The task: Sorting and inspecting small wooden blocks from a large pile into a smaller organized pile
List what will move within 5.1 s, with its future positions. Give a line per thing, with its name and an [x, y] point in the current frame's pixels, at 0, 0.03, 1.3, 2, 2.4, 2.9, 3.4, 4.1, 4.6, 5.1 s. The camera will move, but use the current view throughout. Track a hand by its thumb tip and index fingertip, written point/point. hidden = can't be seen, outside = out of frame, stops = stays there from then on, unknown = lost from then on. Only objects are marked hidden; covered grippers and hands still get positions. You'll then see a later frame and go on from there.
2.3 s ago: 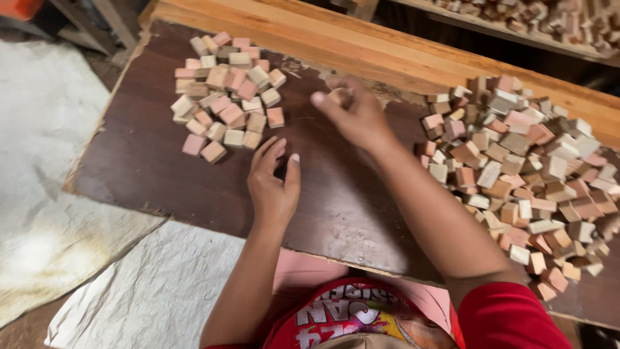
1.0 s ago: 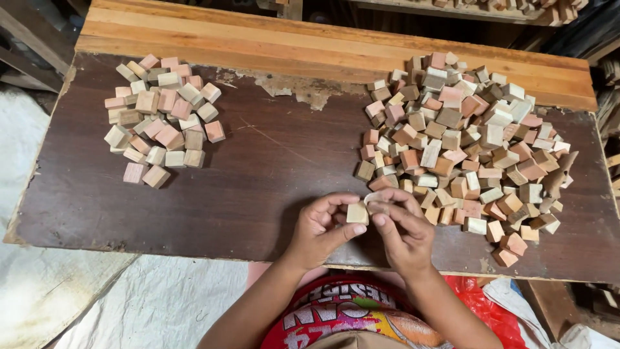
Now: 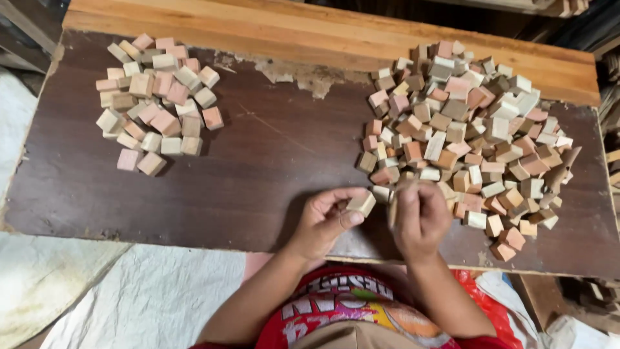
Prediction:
folded piece of sandpaper: [395, 206] [385, 218] [363, 212] [371, 191] [370, 193] [369, 189] [364, 189] [343, 203] [380, 179] [356, 206]
pale cream wooden block: [361, 204] [361, 208] [352, 200] [357, 208] [357, 205] [356, 203] [347, 195] [338, 204] [350, 203] [341, 190]
left hand: [362, 216]/[361, 190] [364, 217]/[364, 191] [358, 220]/[353, 189] [361, 221]/[353, 195] [363, 216]/[353, 193] [361, 216]/[351, 194] [355, 206]/[345, 181] [354, 201]/[352, 194] [364, 211]/[356, 192] [343, 196]/[342, 178]
right hand: [406, 189]/[399, 191] [396, 197]/[390, 199] [368, 225]/[364, 210] [373, 207]/[370, 194] [375, 211]/[367, 199] [375, 207]/[366, 191] [370, 200]/[364, 192] [361, 210]/[344, 206] [396, 190]/[383, 176] [371, 208]/[357, 202]

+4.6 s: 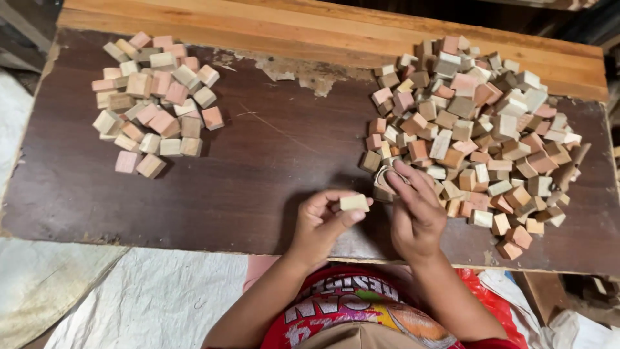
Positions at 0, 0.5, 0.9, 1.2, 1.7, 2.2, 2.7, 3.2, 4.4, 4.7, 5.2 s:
folded piece of sandpaper: [385, 179] [360, 208] [361, 204] [362, 197] [367, 181] [350, 200] [367, 199] [356, 202] [366, 188] [356, 212] [362, 192]
pale cream wooden block: [354, 204] [344, 190] [345, 193] [347, 190] [353, 204] [344, 203] [356, 202] [350, 203] [364, 215] [350, 215] [359, 210]
left hand: [368, 212]/[360, 193] [346, 197]/[345, 178] [348, 199]/[345, 182] [351, 196]/[347, 180] [363, 212]/[353, 196] [356, 202]/[355, 193] [368, 215]/[351, 182] [364, 213]/[350, 188] [366, 230]/[357, 210] [363, 220]/[355, 205] [357, 218]/[357, 201]
right hand: [400, 190]/[387, 176] [375, 209]/[361, 203] [374, 214]/[362, 209] [373, 210]/[360, 204] [388, 193]/[373, 185] [368, 215]/[353, 208] [384, 213]/[376, 202] [373, 219]/[360, 210] [387, 193]/[372, 190] [370, 218]/[360, 216] [386, 202]/[370, 197]

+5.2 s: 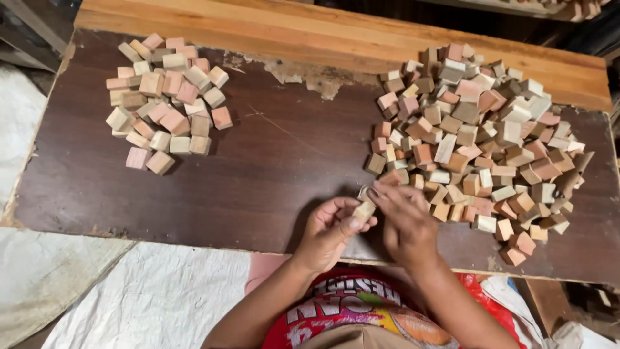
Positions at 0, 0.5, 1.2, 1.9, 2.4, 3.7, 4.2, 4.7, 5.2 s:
folded piece of sandpaper: [366, 194] [370, 206] [360, 214] [383, 196] [367, 207] [271, 133] [425, 170] [408, 196] [393, 211]
pale cream wooden block: [363, 211] [363, 209] [354, 201] [364, 214] [359, 209] [216, 133] stops
orange-pink wooden block: [379, 145] [379, 145] [379, 145] [379, 145] [379, 145] [379, 145] [386, 166] [395, 190] [381, 207]
left hand: [362, 219]/[362, 202] [366, 212]/[366, 198] [354, 199]/[356, 185] [359, 215]/[363, 197] [359, 213]/[359, 193] [228, 166]/[214, 153] [387, 157]/[391, 135] [396, 205]/[392, 186] [389, 222]/[385, 191]
right hand: [390, 204]/[374, 199] [381, 214]/[373, 210] [372, 230]/[362, 220] [395, 204]/[385, 197] [378, 215]/[368, 208] [256, 112]/[257, 111] [426, 172]/[429, 170] [406, 203]/[412, 194] [397, 213]/[396, 214]

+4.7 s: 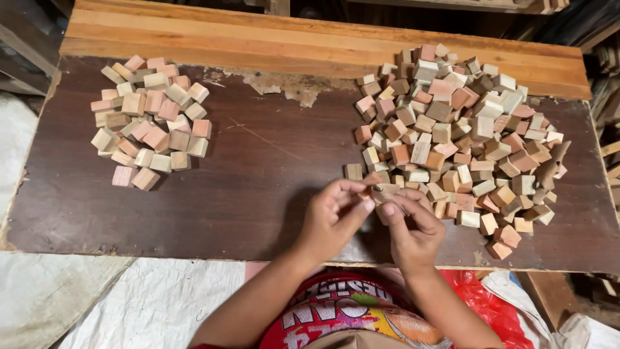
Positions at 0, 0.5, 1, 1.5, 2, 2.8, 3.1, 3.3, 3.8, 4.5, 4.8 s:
folded piece of sandpaper: [385, 197] [371, 212] [364, 212] [363, 206] [359, 210] [390, 189] [375, 180] [350, 196] [385, 198] [366, 221] [368, 220]
orange-pink wooden block: [369, 192] [358, 209] [351, 213] [349, 212] [347, 212] [349, 208] [349, 215] [342, 215] [346, 216] stops
left hand: [372, 206]/[367, 188] [367, 223]/[362, 194] [361, 220]/[360, 197] [363, 222]/[360, 197] [357, 217]/[355, 193] [352, 219]/[352, 197] [356, 221]/[351, 206] [353, 217]/[348, 210] [354, 226]/[350, 210] [361, 225]/[363, 211] [362, 225]/[363, 213]
right hand: [383, 203]/[388, 195] [375, 214]/[374, 216] [365, 211]/[366, 215] [363, 209]/[365, 213] [359, 215]/[363, 216] [392, 187]/[389, 186] [367, 181]/[371, 185] [351, 208]/[357, 213] [393, 194]/[385, 194] [366, 227]/[366, 227] [366, 226]/[366, 225]

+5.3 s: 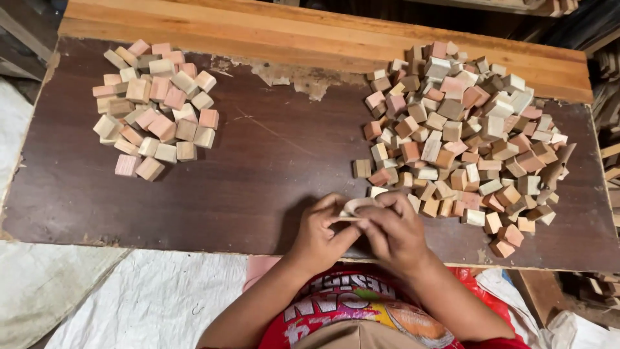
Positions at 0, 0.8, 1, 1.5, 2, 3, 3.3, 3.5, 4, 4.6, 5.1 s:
folded piece of sandpaper: [355, 210] [363, 193] [363, 210] [374, 188] [391, 183] [362, 210] [366, 212] [364, 212] [373, 213] [350, 208] [364, 195]
orange-pink wooden block: [358, 214] [357, 216] [355, 220] [363, 219] [355, 213] [347, 204] [350, 207] [346, 203] [340, 202] [343, 209] [341, 208]
left hand: [368, 221]/[362, 218] [363, 221]/[361, 207] [366, 224]/[364, 221] [362, 226]/[360, 213] [357, 223]/[354, 207] [353, 221]/[348, 195] [355, 223]/[352, 197] [350, 220]/[346, 193] [341, 211]/[339, 184] [354, 221]/[343, 202] [343, 214]/[334, 201]
right hand: [363, 218]/[361, 214] [370, 199]/[370, 198] [369, 219]/[367, 220] [378, 194]/[379, 194] [392, 189]/[392, 191] [375, 220]/[360, 211] [375, 221]/[362, 212] [373, 222]/[359, 215] [388, 218]/[375, 212] [363, 217]/[347, 208] [379, 204]/[368, 197]

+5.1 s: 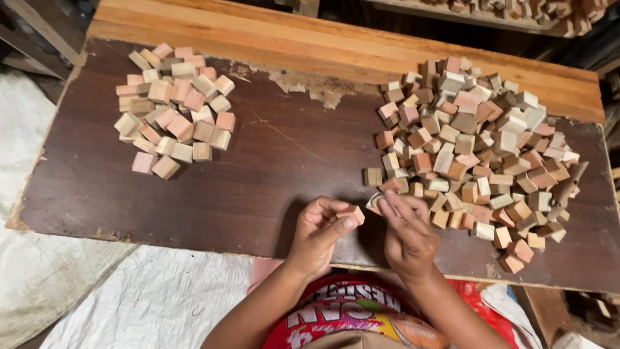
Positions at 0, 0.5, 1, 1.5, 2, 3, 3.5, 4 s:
folded piece of sandpaper: [375, 203] [356, 213] [262, 137] [345, 94] [443, 204] [392, 196] [391, 191] [386, 198]
orange-pink wooden block: [351, 215] [323, 194] [246, 128] stops
light tan wooden block: [390, 86] [390, 86] [390, 86] [393, 87] [395, 87] [382, 209] [379, 208] [374, 207]
left hand: [353, 221]/[344, 208] [317, 197]/[317, 185] [230, 171]/[218, 158] [316, 159]/[315, 135] [391, 96]/[402, 79] [382, 213]/[383, 191] [380, 217]/[376, 191] [377, 212]/[377, 189]
right hand: [390, 212]/[379, 205] [335, 212]/[346, 192] [246, 129]/[249, 126] [338, 93]/[338, 71] [448, 190]/[446, 191] [396, 210]/[396, 197] [390, 201]/[387, 190] [384, 211]/[381, 201]

